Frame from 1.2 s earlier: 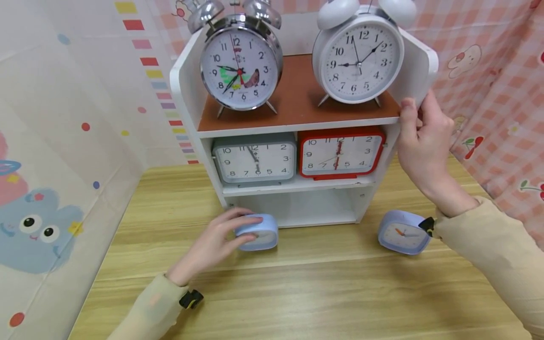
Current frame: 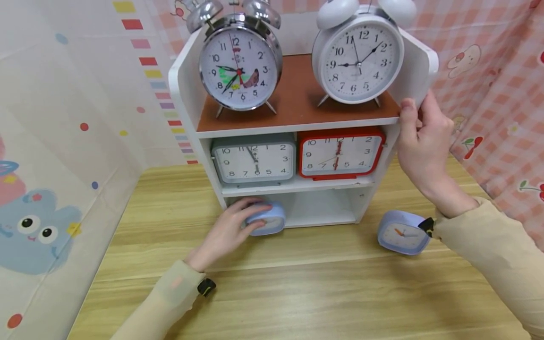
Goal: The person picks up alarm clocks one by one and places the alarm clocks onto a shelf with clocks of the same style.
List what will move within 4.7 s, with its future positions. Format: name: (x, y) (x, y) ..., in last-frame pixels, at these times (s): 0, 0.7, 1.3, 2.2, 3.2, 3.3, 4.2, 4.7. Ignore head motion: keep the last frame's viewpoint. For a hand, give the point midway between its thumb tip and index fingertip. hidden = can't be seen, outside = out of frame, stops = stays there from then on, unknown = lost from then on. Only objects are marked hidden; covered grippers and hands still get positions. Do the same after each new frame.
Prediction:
left hand: (268, 213) (269, 208) (270, 204) (269, 203) (264, 213) (263, 215) (199, 171) (176, 134)
right hand: (396, 97) (396, 98) (397, 99) (396, 99) (395, 99) (395, 99) (395, 140) (396, 182)

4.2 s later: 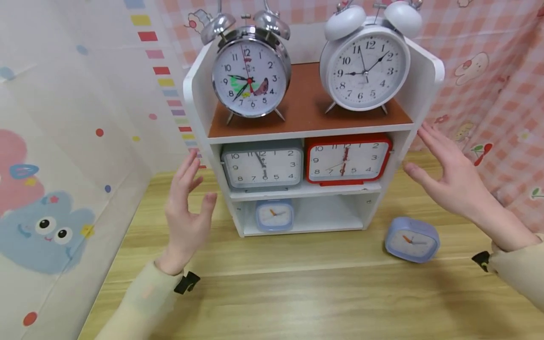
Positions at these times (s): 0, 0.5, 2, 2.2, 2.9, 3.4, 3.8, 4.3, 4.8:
small light blue alarm clock: (412, 240) (412, 240) (411, 241) (410, 241) (401, 242) (380, 242) (359, 235) (339, 221) (333, 213)
left hand: (209, 175) (188, 139) (203, 107) (204, 109) (206, 112) stops
right hand: (402, 146) (404, 188) (400, 228) (399, 227) (390, 230) (371, 231) (352, 227) (332, 216) (326, 209)

